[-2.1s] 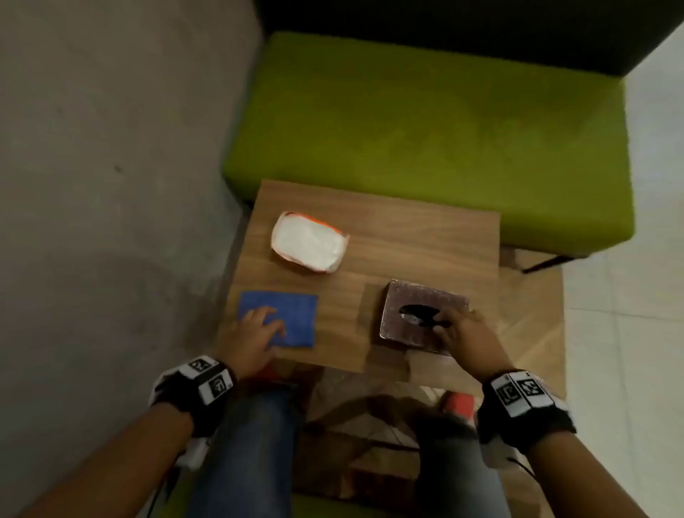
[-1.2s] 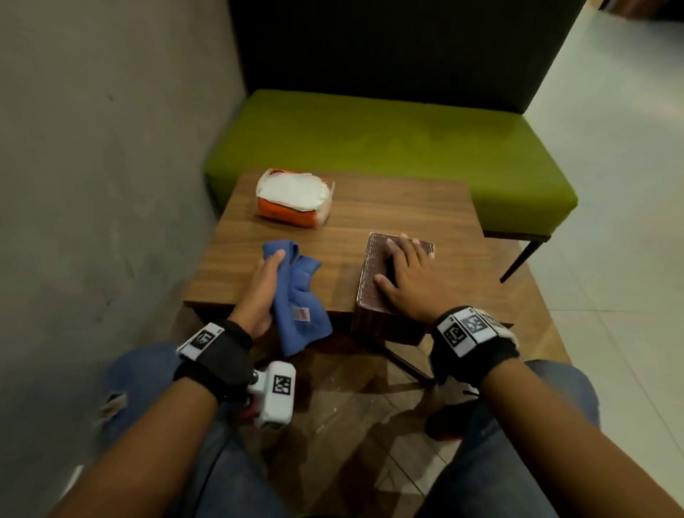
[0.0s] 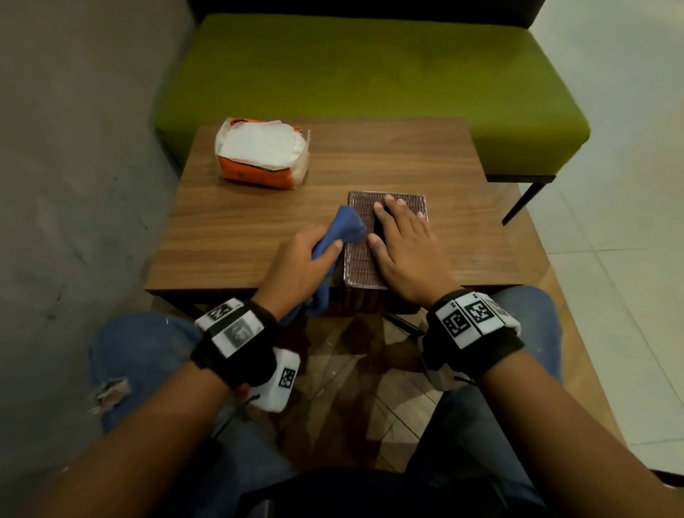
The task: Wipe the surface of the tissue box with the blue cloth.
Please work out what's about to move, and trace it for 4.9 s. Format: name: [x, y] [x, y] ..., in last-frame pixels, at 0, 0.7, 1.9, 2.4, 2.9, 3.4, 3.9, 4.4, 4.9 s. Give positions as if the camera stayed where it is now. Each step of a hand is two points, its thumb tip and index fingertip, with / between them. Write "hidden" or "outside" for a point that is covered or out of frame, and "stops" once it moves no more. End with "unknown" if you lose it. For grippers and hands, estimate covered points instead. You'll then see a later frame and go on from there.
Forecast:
blue cloth: [337, 235] [328, 291] [318, 251] [328, 253] [306, 260] [323, 261] [330, 270] [327, 263] [338, 301]
brown woven tissue box: [385, 244] [384, 240] [377, 247] [373, 245] [373, 259] [357, 257] [357, 257] [360, 257] [360, 252]
left hand: [339, 242]/[335, 252] [327, 295]/[328, 297] [321, 258]/[319, 252] [325, 263]/[326, 253] [304, 273]/[310, 257] [322, 271]/[322, 272] [326, 280]/[324, 288] [322, 273]/[322, 279] [334, 314]/[340, 293]
right hand: [373, 233]/[379, 201] [372, 232]/[379, 200] [360, 250]/[363, 207] [361, 243]/[364, 205] [359, 267]/[375, 220] [341, 254]/[351, 211] [347, 262]/[351, 213] [347, 259]/[356, 212] [341, 256]/[359, 210]

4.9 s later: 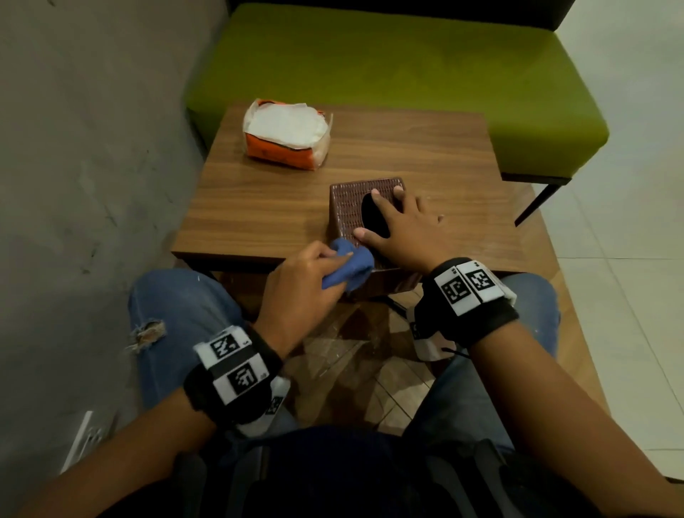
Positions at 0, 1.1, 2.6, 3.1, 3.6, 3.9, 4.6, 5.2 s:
blue cloth: [351, 266] [319, 225] [331, 220] [367, 270] [358, 268] [296, 212] [336, 209] [348, 190]
left hand: [346, 277]/[352, 259] [321, 230]/[317, 239] [330, 231]/[330, 221] [359, 291]/[367, 264] [351, 284]/[364, 257] [302, 190]/[304, 196] [331, 222]/[343, 206] [348, 203]/[341, 188]
right hand: [356, 227]/[375, 188] [354, 231]/[356, 197] [364, 237]/[361, 197] [363, 236]/[362, 196] [364, 237]/[362, 196] [359, 239]/[380, 186] [368, 266]/[384, 196] [369, 265]/[382, 196]

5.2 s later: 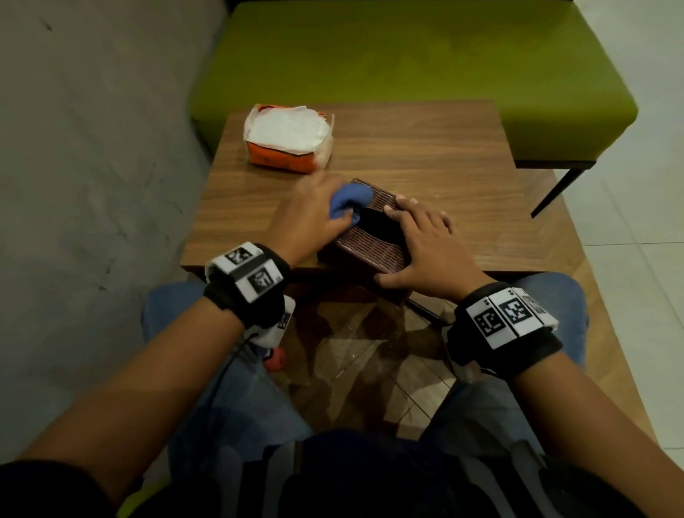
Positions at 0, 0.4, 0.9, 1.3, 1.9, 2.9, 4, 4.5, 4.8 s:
blue cloth: [349, 199] [355, 198] [368, 248] [376, 238] [352, 241] [355, 230] [326, 192] [343, 199] [344, 199]
brown woven tissue box: [369, 234] [371, 230] [365, 222] [369, 219] [391, 223] [382, 234] [364, 219] [366, 220] [370, 223]
left hand: [350, 213]/[343, 197] [353, 215]/[345, 199] [358, 272]/[365, 245] [368, 254]/[371, 233] [354, 258]/[354, 243] [352, 244]/[351, 232] [331, 211]/[321, 201] [335, 215]/[339, 197] [339, 216]/[336, 205]
right hand: [375, 275]/[386, 202] [373, 273]/[386, 203] [373, 273]/[386, 202] [378, 270]/[385, 201] [396, 235]/[404, 188] [393, 221]/[389, 180] [359, 267]/[409, 192] [362, 267]/[405, 190] [381, 265]/[399, 183]

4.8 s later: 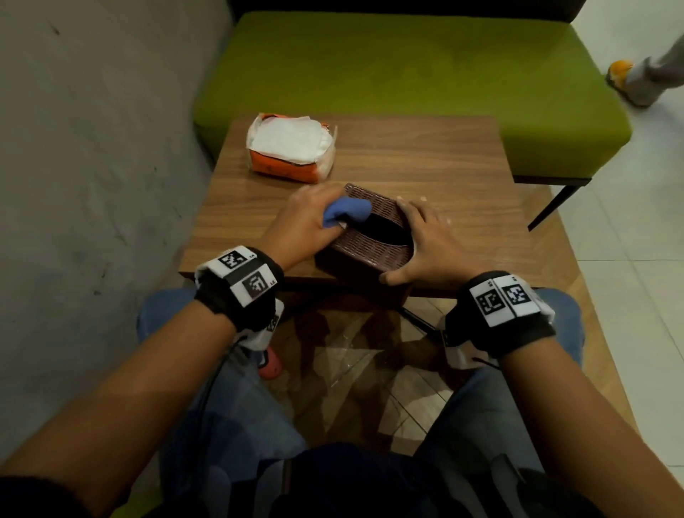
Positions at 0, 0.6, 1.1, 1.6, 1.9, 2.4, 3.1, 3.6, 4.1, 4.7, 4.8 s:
blue cloth: [346, 210] [338, 239] [330, 217] [349, 236] [365, 232] [341, 196] [399, 272] [284, 176] [375, 245] [373, 247] [360, 255]
brown woven tissue box: [371, 235] [376, 234] [371, 239] [378, 246] [374, 219] [373, 223] [361, 220] [365, 231] [366, 224] [363, 224] [362, 232]
left hand: [340, 227]/[338, 216] [341, 254]/[340, 237] [331, 232]/[325, 223] [347, 245]/[345, 237] [362, 250]/[352, 246] [335, 216]/[336, 202] [396, 285]/[402, 262] [274, 153]/[263, 137] [393, 244]/[395, 231] [395, 231]/[387, 231] [387, 235]/[382, 235]
right hand: [381, 277]/[400, 196] [397, 219]/[410, 187] [395, 220]/[405, 185] [387, 213]/[382, 181] [348, 290]/[425, 225] [363, 278]/[423, 210] [374, 269]/[421, 210] [367, 280]/[420, 208] [368, 282]/[420, 210] [362, 281]/[417, 207] [363, 286]/[410, 207]

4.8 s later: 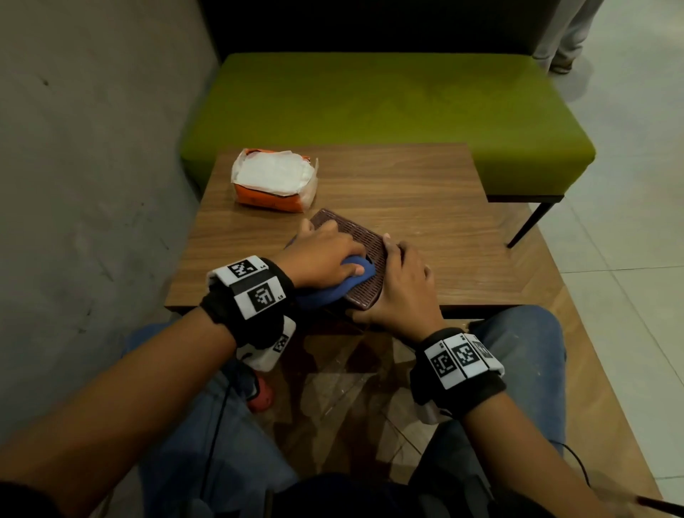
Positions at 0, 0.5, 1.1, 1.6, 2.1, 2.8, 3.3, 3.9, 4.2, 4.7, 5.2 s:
blue cloth: [342, 282] [335, 289] [302, 294] [345, 298] [330, 292] [323, 294] [319, 302] [327, 305] [295, 299] [334, 296] [309, 291]
brown woven tissue box: [344, 260] [341, 263] [351, 281] [365, 256] [365, 257] [351, 271] [341, 276] [341, 274] [346, 284] [353, 253] [342, 259]
left hand: [367, 262]/[363, 261] [361, 264]/[352, 270] [341, 278]/[339, 278] [361, 259]/[357, 267] [358, 257]/[350, 262] [359, 281]/[366, 274] [354, 281]/[359, 274] [366, 276]/[367, 272] [324, 284]/[334, 282] [355, 263]/[349, 263] [339, 278]/[340, 273]
right hand: [347, 312]/[388, 234] [348, 317]/[378, 233] [388, 308]/[372, 230] [354, 312]/[381, 251] [336, 308]/[378, 257] [383, 303]/[369, 239] [359, 328]/[369, 243] [371, 319]/[366, 238] [387, 308]/[360, 233] [342, 314]/[372, 247] [345, 315]/[362, 245]

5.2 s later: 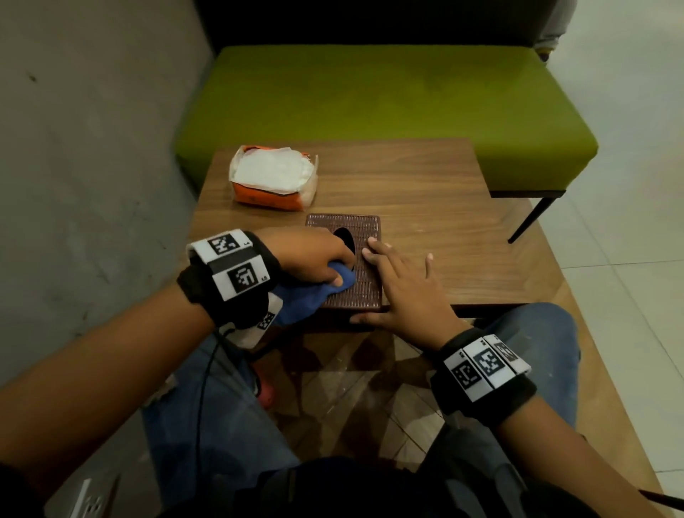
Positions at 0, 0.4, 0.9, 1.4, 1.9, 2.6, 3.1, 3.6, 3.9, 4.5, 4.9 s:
blue cloth: [312, 293] [313, 305] [314, 254] [317, 263] [321, 248] [215, 226] [315, 91] [319, 184] [340, 163] [332, 190] [318, 198]
brown woven tissue box: [345, 260] [344, 260] [341, 264] [344, 258] [352, 249] [338, 242] [351, 172] [367, 196] [370, 207] [373, 210] [355, 224]
left hand: [343, 279]/[343, 274] [347, 277]/[340, 273] [319, 216]/[312, 202] [327, 307]/[336, 272] [326, 291]/[339, 257] [214, 201]/[217, 197] [310, 87]/[320, 66] [320, 200]/[331, 174] [353, 169]/[347, 162] [371, 222]/[331, 186] [340, 243]/[330, 188]
right hand: [349, 316]/[365, 245] [343, 314]/[365, 246] [332, 317]/[357, 253] [331, 316]/[359, 261] [336, 304]/[369, 256] [314, 272]/[327, 248] [358, 174]/[355, 175] [380, 179]/[369, 188] [375, 190]/[365, 194] [375, 216]/[355, 229] [382, 268]/[390, 163]

